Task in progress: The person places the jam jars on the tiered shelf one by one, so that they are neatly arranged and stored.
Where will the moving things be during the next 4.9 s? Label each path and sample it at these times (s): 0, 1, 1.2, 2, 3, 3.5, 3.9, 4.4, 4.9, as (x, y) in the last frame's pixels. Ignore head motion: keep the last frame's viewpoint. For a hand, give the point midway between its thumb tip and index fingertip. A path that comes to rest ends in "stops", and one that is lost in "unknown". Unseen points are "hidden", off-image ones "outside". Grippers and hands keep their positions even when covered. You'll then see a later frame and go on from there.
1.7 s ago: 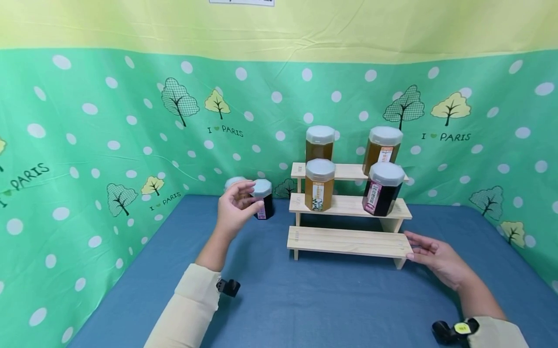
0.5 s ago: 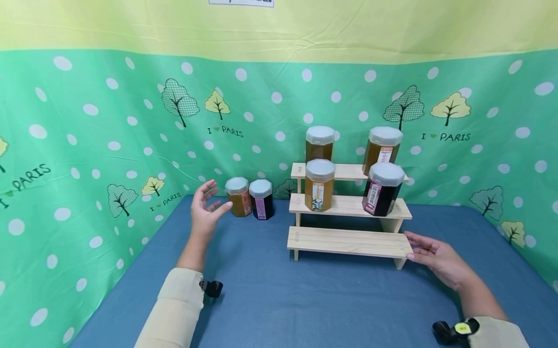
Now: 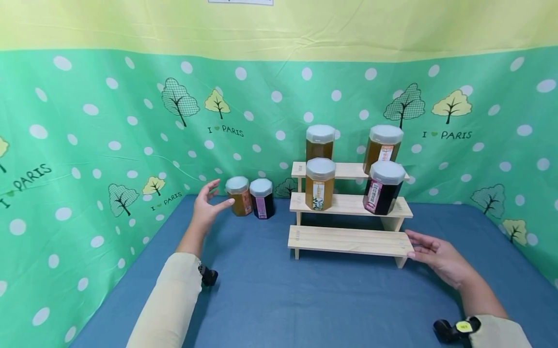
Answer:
amber jam jar with orange label: (240, 195) (239, 195) (239, 196) (239, 196) (237, 207) (235, 212) (237, 215) (240, 219) (246, 221)
left hand: (220, 189) (228, 188) (228, 188) (230, 187) (228, 198) (227, 202) (229, 205) (233, 209) (238, 211)

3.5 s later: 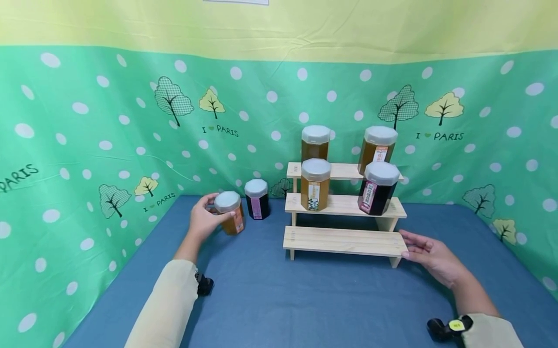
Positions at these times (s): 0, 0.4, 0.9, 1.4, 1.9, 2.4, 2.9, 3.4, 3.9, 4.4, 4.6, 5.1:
amber jam jar with orange label: (230, 213) (232, 216) (236, 220) (241, 222) (247, 224) (254, 226) (267, 228) (282, 229) (302, 232) (321, 233) (328, 232) (343, 234)
left hand: (222, 203) (223, 206) (228, 210) (233, 212) (239, 213) (246, 214) (260, 217) (277, 219) (298, 222) (319, 223) (326, 222) (342, 224)

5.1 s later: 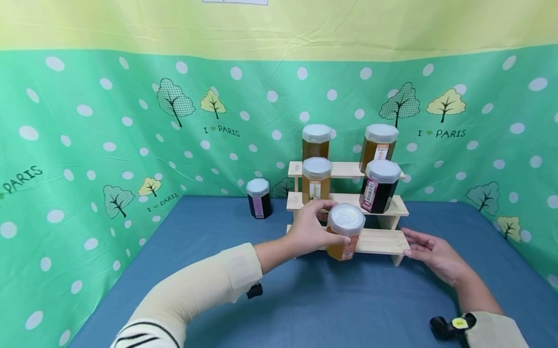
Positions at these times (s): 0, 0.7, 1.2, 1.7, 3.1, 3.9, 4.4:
amber jam jar with orange label: (344, 232) (361, 230) (370, 226) (379, 225) stops
left hand: (343, 222) (360, 217) (369, 213) (379, 212) (342, 220) (311, 220) (286, 216)

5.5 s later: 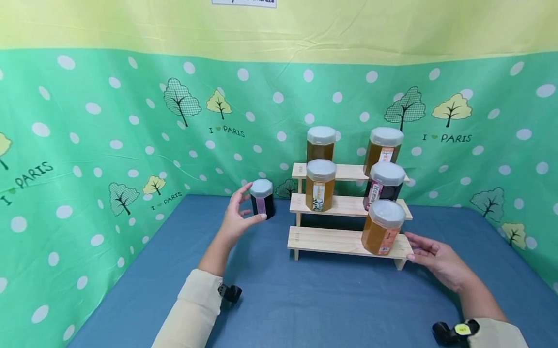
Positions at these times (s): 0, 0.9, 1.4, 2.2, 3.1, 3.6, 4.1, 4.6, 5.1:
dark jam jar with purple label: (262, 199) (262, 199) (262, 199) (262, 203) (262, 214) (262, 217) (263, 222) (265, 224) (267, 225)
left hand: (254, 199) (256, 192) (255, 190) (256, 194) (254, 205) (254, 208) (255, 212) (257, 214) (259, 215)

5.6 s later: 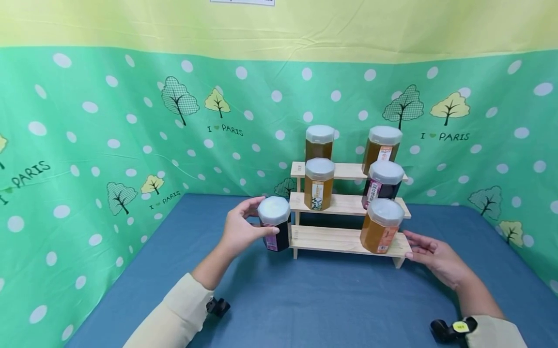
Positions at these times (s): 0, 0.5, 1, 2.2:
dark jam jar with purple label: (276, 224) (289, 226) (304, 228) (316, 223)
left hand: (268, 213) (283, 216) (298, 219) (310, 213)

